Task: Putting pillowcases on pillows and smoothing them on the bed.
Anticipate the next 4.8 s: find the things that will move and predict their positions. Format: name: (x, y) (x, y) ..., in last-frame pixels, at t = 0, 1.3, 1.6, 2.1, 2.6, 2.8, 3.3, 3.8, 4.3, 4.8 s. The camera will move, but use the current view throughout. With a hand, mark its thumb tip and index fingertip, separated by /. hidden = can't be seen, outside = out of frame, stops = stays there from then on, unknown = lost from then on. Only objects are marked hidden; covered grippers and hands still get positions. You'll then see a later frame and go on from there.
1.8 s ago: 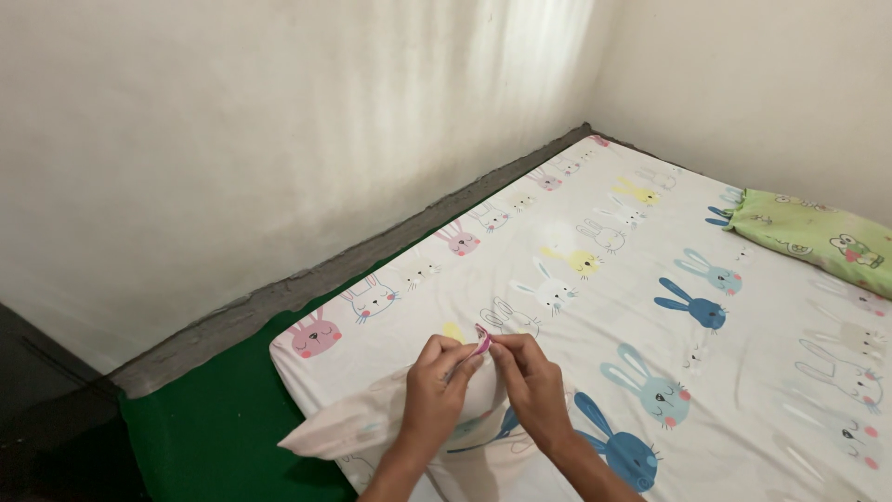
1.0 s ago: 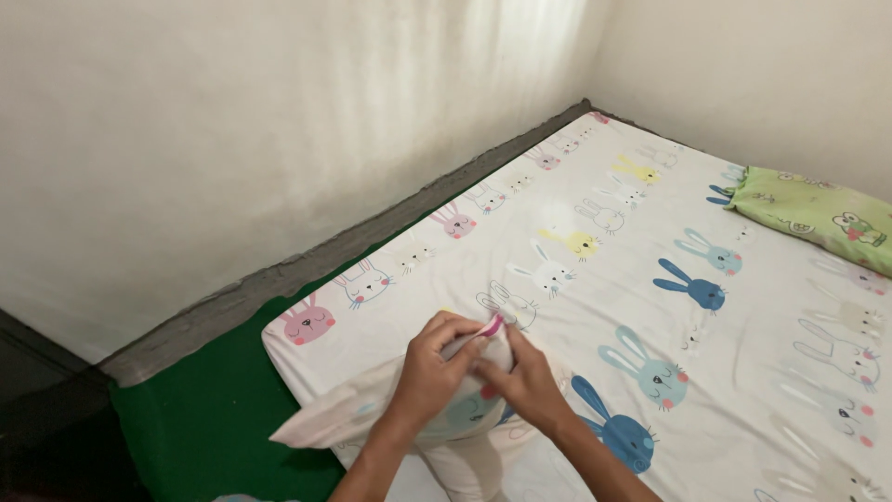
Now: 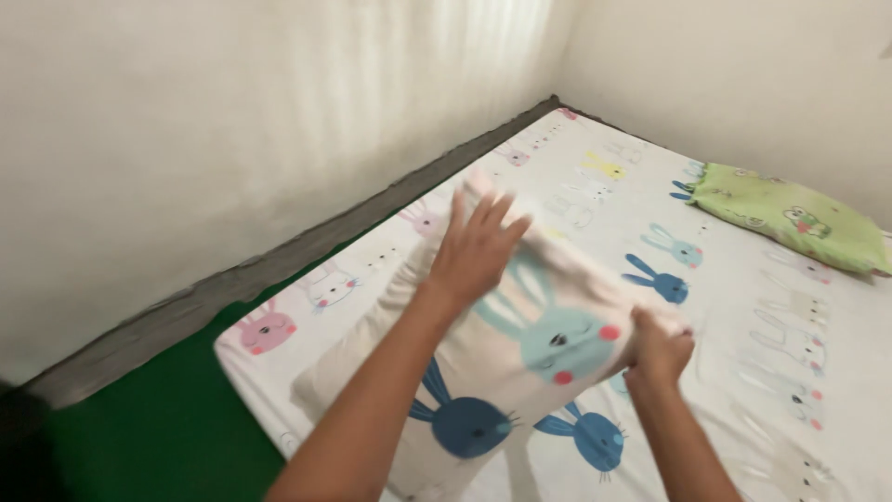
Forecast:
pale pink bunny pillow: (481, 356) (449, 344) (452, 341) (453, 355) (493, 276) (492, 280) (492, 286) (491, 286) (489, 290) (486, 294)
left hand: (505, 253)/(517, 225) (409, 320)/(367, 303) (406, 316)/(360, 302) (390, 319)/(352, 332) (442, 254)/(409, 245) (444, 258)/(413, 252) (434, 259)/(413, 258) (431, 260)/(411, 260) (416, 267)/(400, 267) (415, 279)/(398, 278)
right hand: (636, 310)/(664, 316) (516, 356)/(551, 341) (524, 352)/(552, 335) (526, 360)/(546, 347) (554, 299)/(576, 285) (540, 298)/(568, 290) (541, 300)/(571, 292) (543, 299)/(572, 292) (561, 295)/(594, 292) (561, 310)/(589, 299)

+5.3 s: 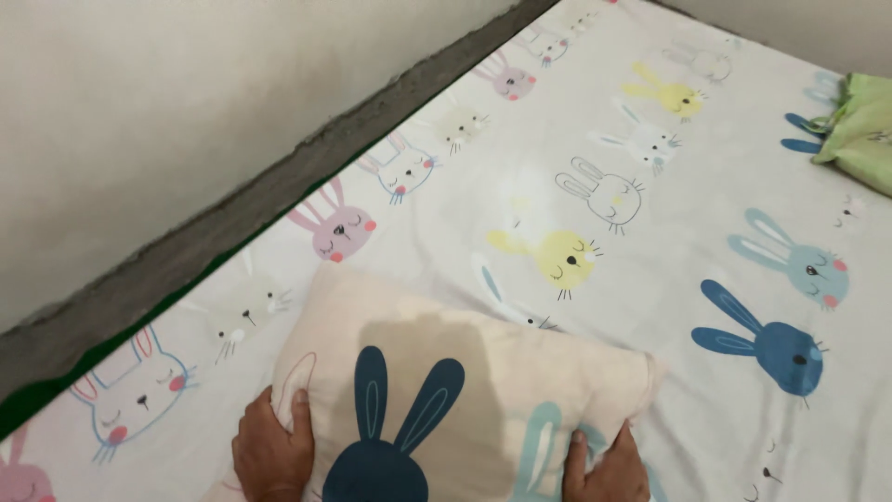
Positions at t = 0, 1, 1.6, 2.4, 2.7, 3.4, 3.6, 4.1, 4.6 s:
pale pink bunny pillow: (449, 425) (543, 230) (537, 242) (534, 249) (533, 251) (616, 145) (644, 133) (630, 124) (618, 133)
left hand: (305, 391)/(276, 386) (477, 212)/(437, 184) (457, 218)/(432, 206) (448, 230)/(429, 213) (441, 204)/(416, 209) (524, 42)/(479, 48) (582, 106)/(553, 83) (591, 170)/(567, 150) (583, 162)/(564, 163)
right hand: (578, 439)/(611, 404) (598, 262)/(630, 242) (601, 265)/(629, 247) (601, 269)/(629, 248) (603, 274)/(634, 254) (764, 151)/(770, 162) (718, 151)/(770, 134) (654, 210)/(670, 187) (650, 208)/(672, 180)

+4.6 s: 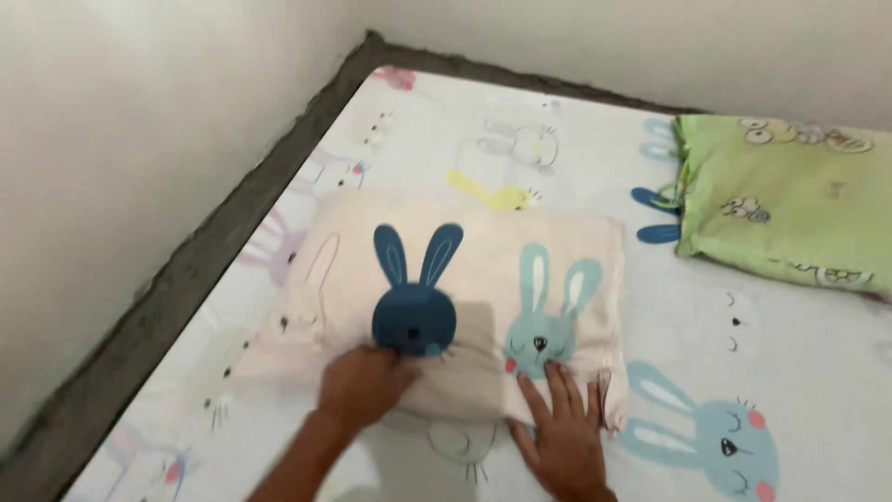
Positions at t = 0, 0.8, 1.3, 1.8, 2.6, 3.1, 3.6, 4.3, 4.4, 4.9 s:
pale pink bunny pillow: (449, 310) (428, 297) (428, 297) (445, 307) (526, 135) (524, 114) (524, 103) stops
green frog pillow: (794, 199) (794, 199) (794, 199) (794, 199) (794, 199) (794, 199) (794, 199) (794, 199) (794, 199) (877, 219)
left hand: (412, 373)/(392, 370) (368, 243)/(345, 212) (359, 246)/(339, 216) (362, 251)/(351, 230) (393, 61)/(369, 85) (494, 151)/(467, 116) (497, 140)/(473, 106) (505, 126)/(495, 109) (556, 131)/(550, 105) (562, 122)/(562, 93)

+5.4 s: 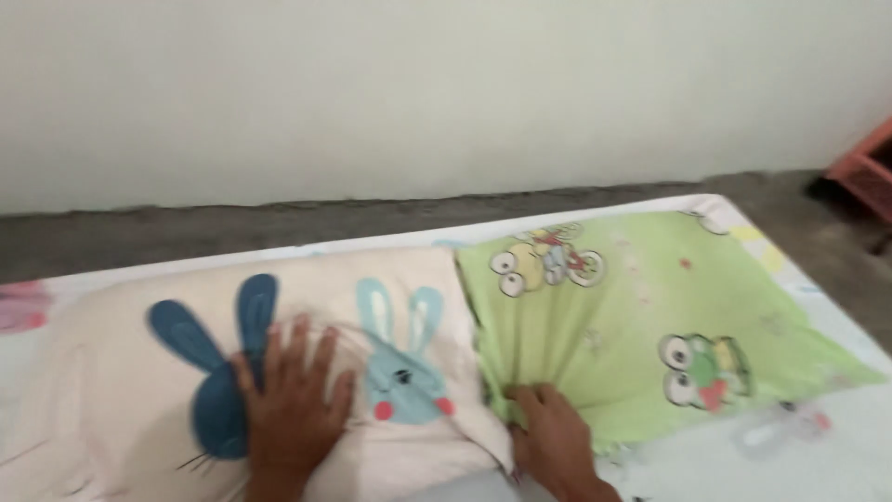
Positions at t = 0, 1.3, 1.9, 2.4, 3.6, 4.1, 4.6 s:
pale pink bunny pillow: (262, 388) (262, 388) (272, 390) (263, 389) (286, 396) stops
green frog pillow: (644, 321) (596, 315) stops
left hand: (347, 378)/(327, 330) (203, 303)/(152, 270) (189, 331)/(151, 298) (253, 289)/(246, 259) outside/(154, 500) outside outside
right hand: (515, 431)/(506, 389) (387, 407)/(399, 356) (279, 320)/(293, 278) (301, 306)/(299, 265) (354, 380)/(361, 332) (369, 371)/(376, 328) outside

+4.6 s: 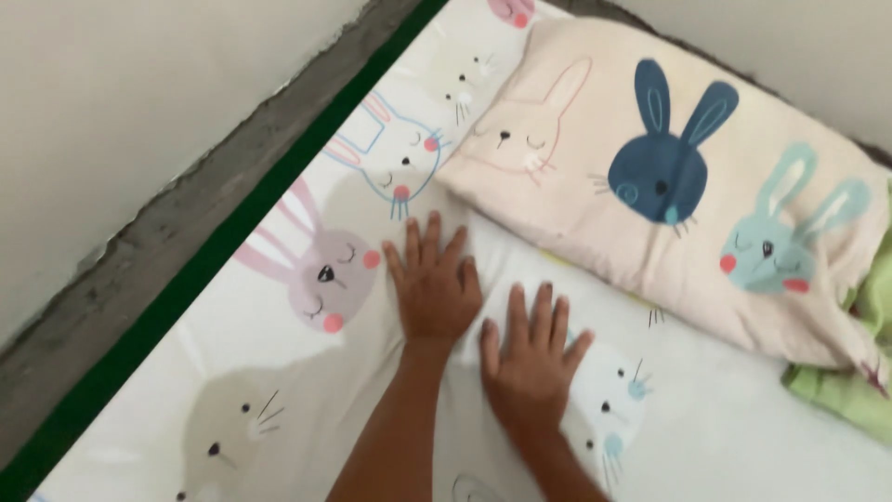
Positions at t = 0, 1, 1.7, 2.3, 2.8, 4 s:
left hand: (468, 265)/(461, 230) (274, 414)/(256, 368) (263, 420)/(234, 372) (275, 397)/(254, 359) outside outside
right hand: (494, 321)/(528, 284) (489, 352)/(513, 311) (509, 297)/(537, 263) (359, 422)/(370, 372) (359, 409)/(373, 353) outside

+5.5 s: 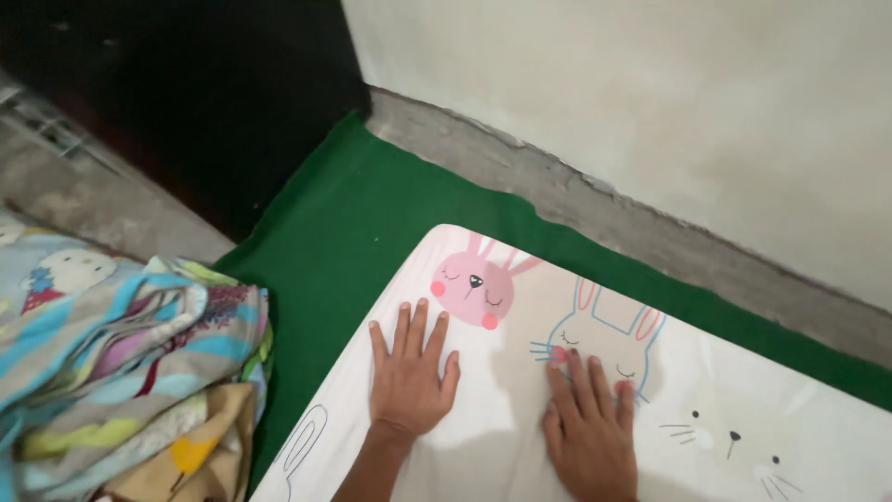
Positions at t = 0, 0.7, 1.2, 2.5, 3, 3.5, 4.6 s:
blue and grey striped blanket: (125, 363) (125, 363) (119, 423) (161, 452) outside outside hidden
purple Hello Kitty pillow: (49, 272) (49, 272) (49, 272) (39, 299) (64, 291) (370, 359) (457, 305)
left hand: (451, 356)/(439, 314) (344, 393)/(360, 358) (30, 414)/outside outside outside (166, 341)/(185, 371) (382, 126)/(432, 107)
right hand: (552, 407)/(557, 364) (356, 413)/(381, 366) (187, 472)/(214, 414) (205, 466)/(217, 432) (159, 359)/(143, 361) (523, 377)/(503, 378) unknown

